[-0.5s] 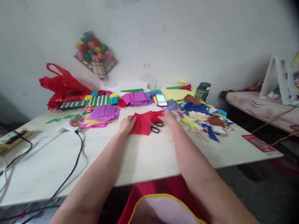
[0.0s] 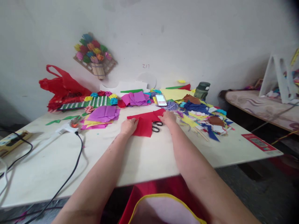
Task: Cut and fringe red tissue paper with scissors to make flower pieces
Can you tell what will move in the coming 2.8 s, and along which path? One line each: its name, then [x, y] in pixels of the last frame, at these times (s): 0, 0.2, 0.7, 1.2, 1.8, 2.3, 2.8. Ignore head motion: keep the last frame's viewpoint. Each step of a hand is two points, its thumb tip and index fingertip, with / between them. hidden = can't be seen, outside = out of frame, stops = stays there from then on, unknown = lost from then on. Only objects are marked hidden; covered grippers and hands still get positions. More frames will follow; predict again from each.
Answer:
long red tissue paper strip: [152, 116] [152, 115] [154, 115] [155, 114] [159, 114] [144, 118] [144, 118]
small red tissue paper piece: [143, 127] [143, 127] [143, 127] [142, 127] [142, 128] [141, 131] [139, 135]
right hand: [159, 116]/[163, 116] [157, 117]/[162, 115] [169, 109]/[168, 110] [179, 113]/[179, 108] [146, 119]/[144, 114] [143, 122]/[145, 115] [145, 127]/[146, 115]

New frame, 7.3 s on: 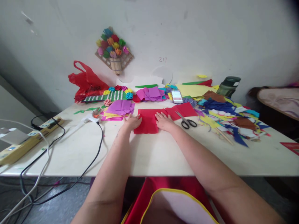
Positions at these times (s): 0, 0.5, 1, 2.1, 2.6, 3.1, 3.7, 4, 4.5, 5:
small red tissue paper piece: [147, 122] [143, 127] [138, 124] [140, 118] stops
left hand: [141, 118]/[142, 116] [140, 118]/[138, 118] [139, 115]/[136, 119] [136, 117]/[135, 118] unknown
right hand: [156, 121]/[155, 115] [159, 116]/[161, 112] [158, 114]/[160, 112] [150, 110]/[151, 112] [150, 113]/[151, 111] [152, 113]/[150, 112] [151, 116]/[149, 115] [151, 116]/[149, 115] stops

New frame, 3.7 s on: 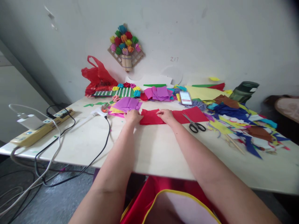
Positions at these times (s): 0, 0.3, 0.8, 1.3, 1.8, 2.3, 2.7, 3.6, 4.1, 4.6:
left hand: [142, 117]/[140, 117] [143, 117]/[140, 117] [143, 117]/[140, 117] [142, 118]/[140, 112] [147, 114]/[148, 108] [152, 119]/[153, 113] [155, 120]/[154, 114] [135, 106]/[135, 99] [158, 119]/[158, 114] [159, 119]/[155, 113]
right hand: [158, 115]/[156, 114] [158, 115]/[155, 114] [157, 116]/[155, 114] [156, 117]/[155, 115] [156, 117]/[155, 115] [156, 116]/[155, 115] [159, 114]/[157, 112] [148, 118]/[152, 112] [151, 120]/[152, 112] [160, 116]/[159, 111]

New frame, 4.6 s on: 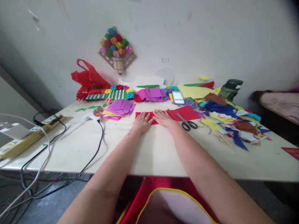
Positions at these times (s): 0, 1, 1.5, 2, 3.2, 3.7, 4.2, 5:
left hand: [153, 119]/[149, 114] [153, 115]/[148, 110] [152, 115]/[149, 110] [152, 115]/[150, 110] [152, 116]/[150, 110] [155, 116]/[156, 111] stops

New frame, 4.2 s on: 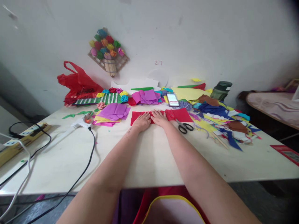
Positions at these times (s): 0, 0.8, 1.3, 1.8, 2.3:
left hand: [150, 120]/[150, 115] [152, 120]/[151, 115] [150, 118]/[149, 110] [135, 106]/[136, 102] [125, 103]/[127, 101]
right hand: [151, 116]/[152, 111] [154, 115]/[154, 110] [154, 113]/[153, 109] [145, 111]/[144, 108] [137, 108]/[136, 107]

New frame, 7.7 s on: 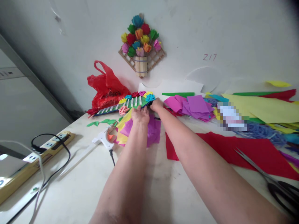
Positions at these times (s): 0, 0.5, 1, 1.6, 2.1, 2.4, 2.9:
yellow and black utility knife: [150, 104] [157, 100] [169, 110] [198, 133] [194, 149] stops
green striped craft with paper flowers: [127, 104] [125, 105] [128, 107] [127, 112] stops
left hand: [134, 108]/[139, 103] [135, 109]/[140, 105] [144, 107]/[147, 106] [182, 122]/[181, 123] [181, 131]/[183, 133] [169, 129]/[180, 134] [175, 130]/[185, 134]
right hand: [151, 106]/[153, 103] [156, 102]/[157, 98] unknown

